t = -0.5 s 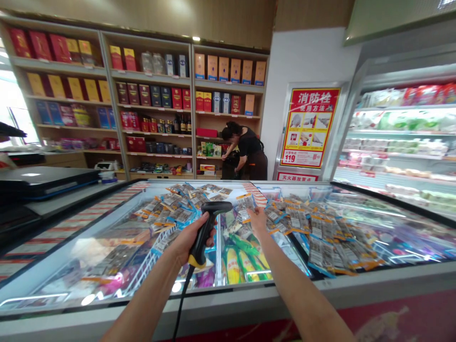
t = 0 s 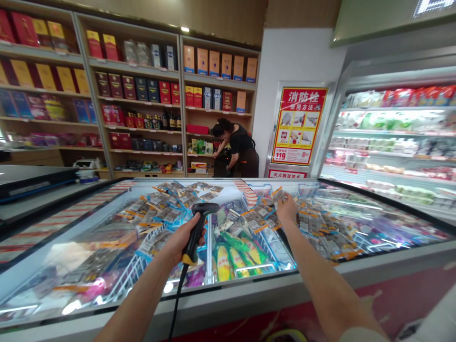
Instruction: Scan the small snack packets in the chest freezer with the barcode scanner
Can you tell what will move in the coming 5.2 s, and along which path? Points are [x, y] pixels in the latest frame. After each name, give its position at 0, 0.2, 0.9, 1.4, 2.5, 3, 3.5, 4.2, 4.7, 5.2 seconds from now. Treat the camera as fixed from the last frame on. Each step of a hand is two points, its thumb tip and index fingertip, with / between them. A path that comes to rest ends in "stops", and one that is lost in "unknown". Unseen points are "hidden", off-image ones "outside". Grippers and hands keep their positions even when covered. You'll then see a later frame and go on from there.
black and yellow barcode scanner: [197, 230] [203, 231] [134, 245] [149, 244] [197, 235] [205, 227] [212, 219] [221, 218] [224, 220] [230, 222]
small snack packet with blue edges: hidden hidden [164, 242] [202, 213] [233, 204] [236, 205] [263, 197] hidden hidden hidden
small snack packet with orange edges: [89, 269] [89, 269] [89, 269] [89, 269] [89, 269] [89, 269] [89, 269] [89, 269] [151, 254] [190, 213]
left hand: [201, 215]/[205, 224] [207, 216]/[211, 225] [137, 229]/[144, 238] [152, 227]/[159, 234] [202, 219]/[208, 229] [208, 212]/[212, 223] [212, 204]/[217, 215] [183, 224]/[178, 214] [149, 230]/[145, 230] [191, 213]/[189, 208]
right hand: [280, 200]/[284, 194] [289, 205]/[292, 201] [170, 233]/[179, 226] [204, 219]/[207, 200] [235, 208]/[238, 195] [240, 206]/[245, 193] [266, 200]/[269, 189] [221, 205]/[218, 211] [223, 211]/[220, 214] [228, 207]/[223, 213]

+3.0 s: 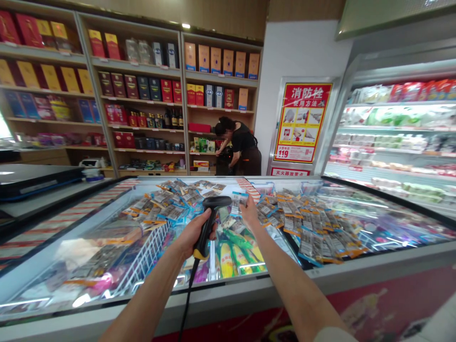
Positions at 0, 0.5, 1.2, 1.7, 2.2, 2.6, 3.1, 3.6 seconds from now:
black and yellow barcode scanner: [208, 224] [214, 217] [224, 215] [227, 218] [233, 219] [233, 222] [275, 208] [275, 210]
small snack packet with blue edges: [239, 202] [266, 195] hidden hidden hidden hidden hidden hidden
small snack packet with orange edges: [98, 262] [98, 262] [98, 262] [156, 251] [193, 211] [200, 207] [234, 212] [254, 208]
left hand: [211, 210]/[215, 220] [214, 202]/[220, 213] [186, 222]/[181, 212] [153, 228]/[149, 228] [194, 211]/[192, 206] [199, 208]/[198, 203] [229, 212]/[227, 203] [246, 208]/[241, 202]
right hand: [243, 204]/[247, 191] [269, 198]/[272, 186] [223, 203]/[220, 209] [226, 209]/[223, 212] [231, 205]/[225, 211] [230, 207]/[226, 215] [272, 199]/[268, 201] [273, 200]/[269, 203]

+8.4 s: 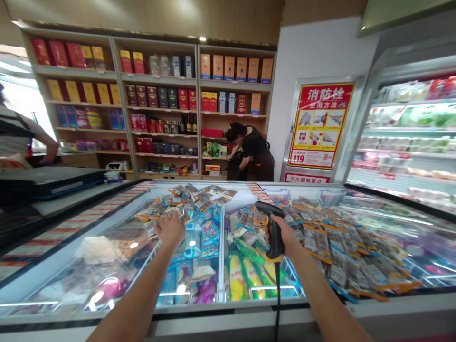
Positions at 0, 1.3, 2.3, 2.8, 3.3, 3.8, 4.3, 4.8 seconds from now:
black and yellow barcode scanner: [274, 230] [255, 234] [294, 222] [274, 226] [253, 230] [254, 231] [254, 232] [265, 226]
small snack packet with dark contents: [168, 214] [212, 214] [256, 208] hidden hidden hidden hidden hidden
small snack packet with blue edges: hidden hidden hidden [203, 204] [209, 215] [214, 210] [216, 211] [219, 208]
left hand: [184, 219]/[179, 212] [203, 225]/[208, 219] [252, 219]/[255, 209] [216, 217]/[215, 210] [208, 221]/[201, 217] [208, 221]/[210, 219] [209, 220]/[211, 217] [212, 219]/[214, 214]
right hand: [270, 216]/[266, 225] [252, 217]/[246, 224] [293, 210]/[290, 216] [273, 213]/[268, 219] [250, 213]/[245, 221] [250, 215]/[246, 226] [251, 215]/[246, 222] [261, 213]/[255, 218]

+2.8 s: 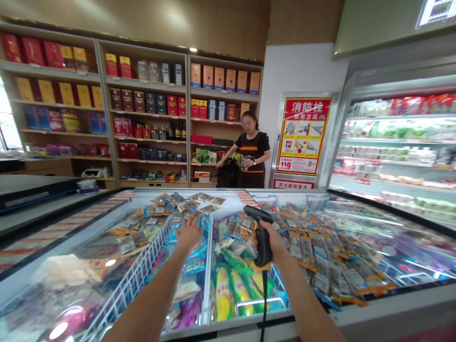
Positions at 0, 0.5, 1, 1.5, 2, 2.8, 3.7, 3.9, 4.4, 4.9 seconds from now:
black and yellow barcode scanner: [261, 236] [240, 241] [241, 243] [241, 244] [252, 237] [268, 232] [255, 235] [241, 236] [237, 246] [240, 245]
small snack packet with blue edges: [189, 215] [195, 226] [200, 221] [203, 221] [206, 218] [216, 210] hidden hidden hidden hidden
small snack packet with blue edges: hidden hidden hidden hidden hidden hidden [182, 221] [183, 223] [196, 228] [200, 227]
left hand: [203, 228]/[202, 220] [194, 233]/[187, 228] [194, 233]/[196, 230] [195, 232]/[198, 228] [198, 230]/[201, 225] [212, 224]/[212, 218] [197, 224]/[194, 218] [191, 229]/[190, 228] [195, 226]/[193, 223] [200, 225]/[198, 219]
right hand: [260, 222]/[255, 229] [237, 223]/[232, 231] [237, 225]/[233, 237] [238, 225]/[233, 233] [248, 222]/[242, 229] [266, 218]/[263, 225] [253, 220]/[248, 226] [238, 221]/[234, 229] [234, 227]/[230, 238] [235, 227]/[229, 236]

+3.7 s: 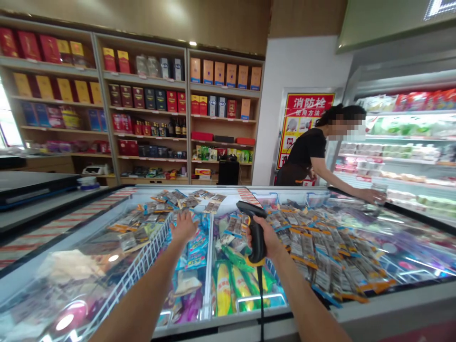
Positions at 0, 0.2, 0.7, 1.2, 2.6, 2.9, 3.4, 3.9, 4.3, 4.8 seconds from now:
black and yellow barcode scanner: [255, 232] [241, 233] [238, 242] [240, 242] [240, 246] [240, 243] [237, 246] [261, 232] [260, 234] [235, 240]
small snack packet with blue edges: [182, 218] [183, 220] [196, 224] [200, 223] [207, 226] [206, 225] [203, 224] [211, 230] [231, 223] hidden
left hand: [198, 221]/[195, 215] [191, 226]/[190, 225] [195, 223]/[194, 219] [200, 222]/[198, 216] [207, 225]/[203, 214] [204, 226]/[199, 214] [201, 226]/[195, 215] [207, 230]/[202, 220] [230, 225]/[230, 220] [153, 233]/[144, 228]
right hand: [254, 217]/[248, 223] [239, 218]/[234, 226] [235, 224]/[230, 235] [235, 224]/[230, 233] [234, 229]/[231, 236] [236, 228]/[232, 234] [233, 231]/[228, 236] [257, 219]/[253, 224] [259, 219]/[254, 224] [229, 224]/[226, 231]

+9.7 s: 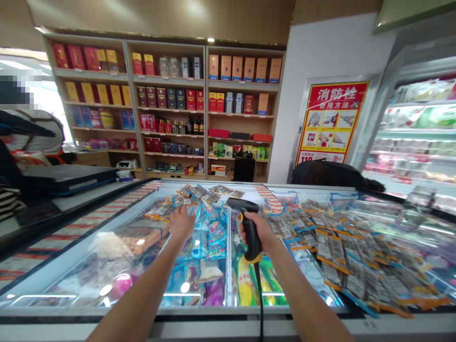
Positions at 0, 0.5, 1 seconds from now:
black and yellow barcode scanner: [249, 229] [235, 236] [240, 236]
small clear snack packet: hidden [167, 216] [204, 218]
left hand: [193, 213]/[187, 206] [178, 219]/[169, 219] [201, 224]/[199, 217]
right hand: [246, 214]/[240, 219] [231, 220]/[226, 227] [237, 219]/[232, 227]

